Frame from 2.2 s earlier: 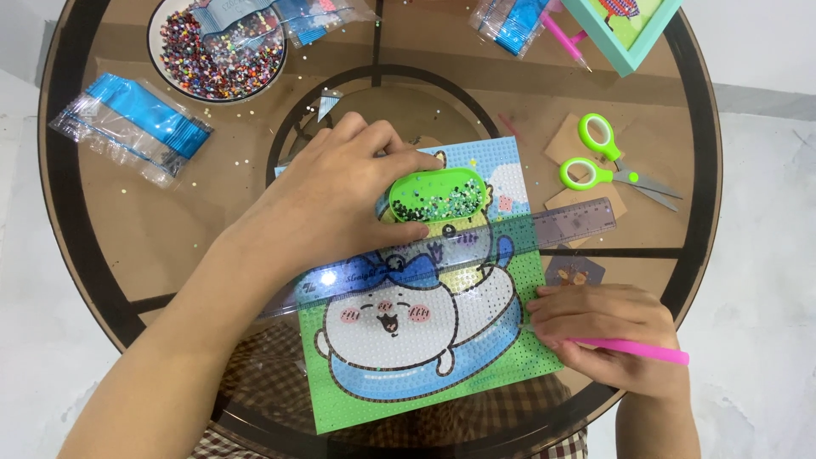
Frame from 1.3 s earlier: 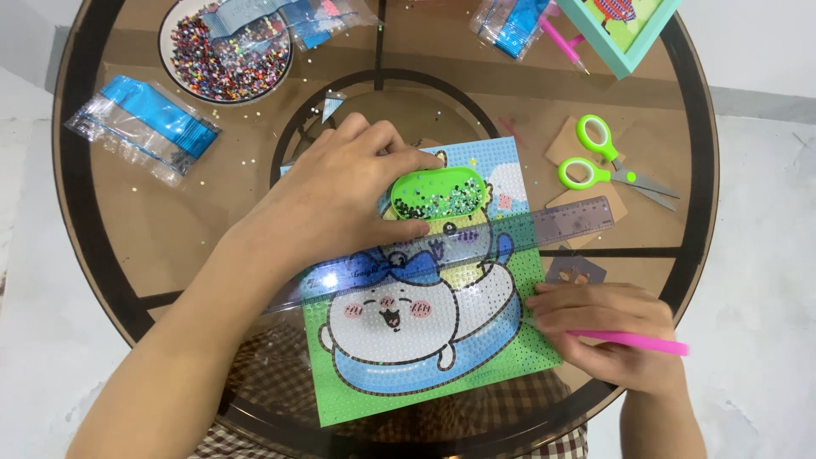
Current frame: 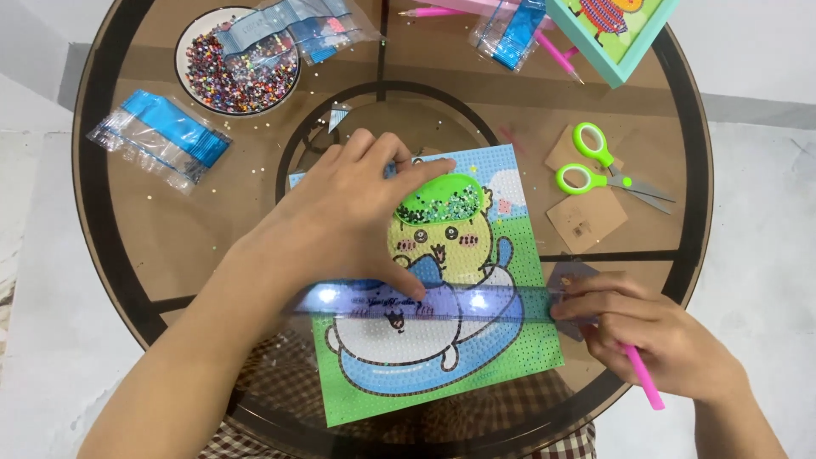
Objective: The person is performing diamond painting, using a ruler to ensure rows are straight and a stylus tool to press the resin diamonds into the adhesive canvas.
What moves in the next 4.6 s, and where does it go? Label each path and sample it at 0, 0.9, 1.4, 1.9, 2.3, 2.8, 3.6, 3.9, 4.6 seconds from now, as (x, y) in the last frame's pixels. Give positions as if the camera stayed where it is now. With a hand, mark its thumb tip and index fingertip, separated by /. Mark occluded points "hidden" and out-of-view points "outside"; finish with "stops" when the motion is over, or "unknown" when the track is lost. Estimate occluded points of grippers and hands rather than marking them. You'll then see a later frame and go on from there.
pink stylus pen: (636, 365) (599, 214) (535, 226) (516, 223) (519, 223) (602, 184) (636, 339) (628, 340) (602, 287)
transparent purple ruler: (453, 302) (462, 259) (462, 259) (462, 259) (462, 259) (462, 259) (462, 259) (462, 259) (467, 268)
green bead tray: (437, 200) (444, 206) (442, 209) (444, 209) (447, 209) (454, 209) (456, 205) (455, 205) (449, 209)
left hand: (420, 304)/(446, 162) (430, 246)/(437, 176) (426, 248)/(430, 175) (423, 249)/(432, 179) (428, 246)/(436, 179) (434, 245)/(441, 175) (436, 244)/(449, 177) (436, 242)/(449, 178) (438, 247)/(436, 181)
right hand: (584, 342)/(620, 355) (571, 212)/(518, 214) (475, 212)/(470, 217) (467, 205)/(458, 213) (470, 208)/(460, 213) (565, 173)/(537, 189) (596, 326)/(582, 335) (588, 326)/(572, 331) (596, 271)/(587, 282)

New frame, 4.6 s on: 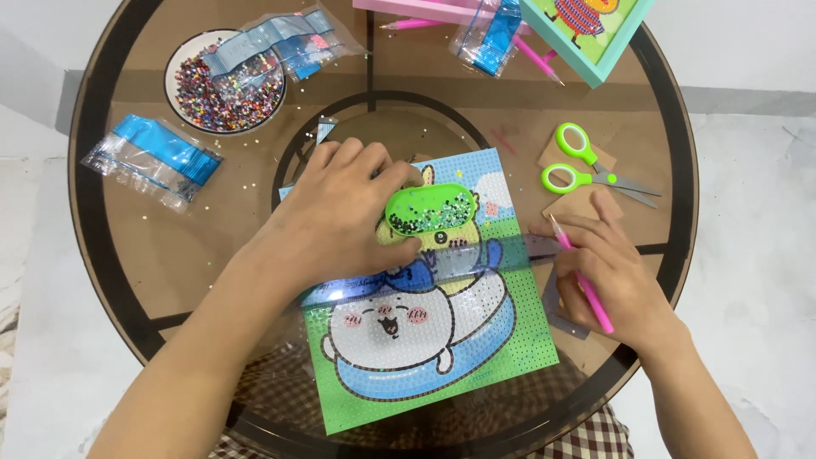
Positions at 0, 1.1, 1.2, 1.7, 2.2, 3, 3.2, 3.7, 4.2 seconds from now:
pink stylus pen: (581, 277) (634, 303) (646, 307) (609, 295) (603, 294) (663, 269) (670, 256) (530, 183) (519, 182)
transparent purple ruler: (453, 266) (445, 292) (446, 292) (447, 288) (449, 286) (448, 284) (447, 279) (453, 285) (453, 285)
left hand: (420, 247)/(416, 183) (417, 307)/(449, 159) (422, 305)/(450, 160) (429, 312)/(439, 164) (433, 311)/(437, 168) (434, 308)/(438, 171) (433, 295)/(441, 167) (422, 243)/(410, 186) (420, 240)/(414, 182)
right hand: (576, 262)/(567, 273) (588, 276)/(564, 256) (602, 305)/(561, 300) (564, 301)/(553, 314) (557, 305)/(546, 317) (621, 267)/(587, 276) (591, 245)/(559, 247) (474, 189)/(463, 182) (472, 182)/(463, 183)

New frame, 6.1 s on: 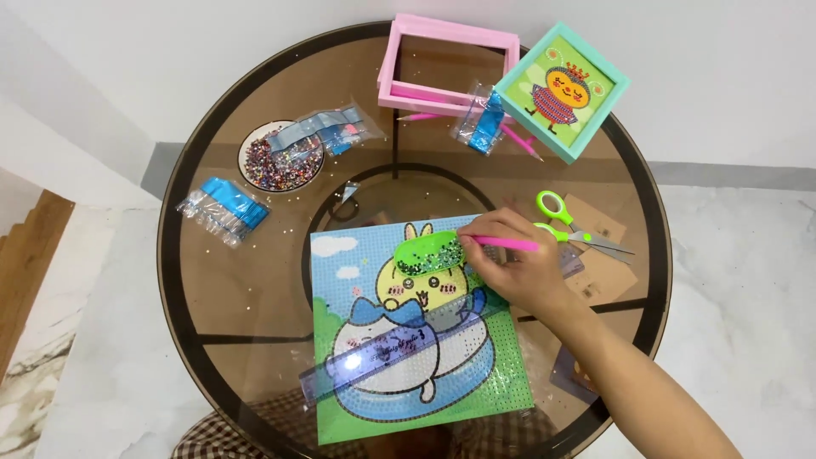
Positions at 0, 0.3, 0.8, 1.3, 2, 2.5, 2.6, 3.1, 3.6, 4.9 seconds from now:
pink stylus pen: (498, 242) (499, 239) (508, 229) (495, 238) (489, 240) (490, 242) (490, 242) (488, 244) (571, 285) (646, 316)
left hand: outside (440, 276)/(450, 259) (429, 294)/(405, 222) (413, 277)/(408, 232) (412, 277)/(408, 233) (413, 277)/(409, 232) (413, 278)/(408, 233) (413, 277)/(410, 232) (413, 282)/(409, 237) (420, 277)/(412, 234)
right hand: (461, 232)/(458, 236) (460, 231)/(459, 231) (466, 235)/(460, 230) (461, 240)/(453, 246) (456, 243)/(448, 247) (455, 244)/(446, 245) (454, 246)/(444, 246) (452, 248)/(444, 247) (531, 288)/(506, 288) (618, 309)/(600, 311)

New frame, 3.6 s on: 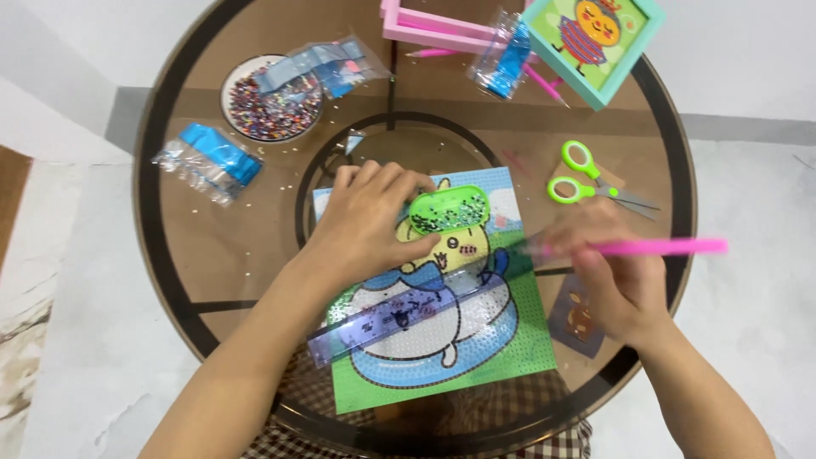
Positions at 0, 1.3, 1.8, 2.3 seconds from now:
pink stylus pen: (627, 247) (691, 279) (600, 289) (616, 326)
transparent purple ruler: (462, 288) (462, 288) (463, 308) (476, 335)
left hand: (434, 244)/(429, 193) (442, 239)/(432, 190) (452, 303)/(453, 162) (452, 335)/(470, 185)
right hand: (580, 251)/(547, 251) (660, 270)/(637, 273) (569, 281)/(562, 288) (592, 318)/(580, 327)

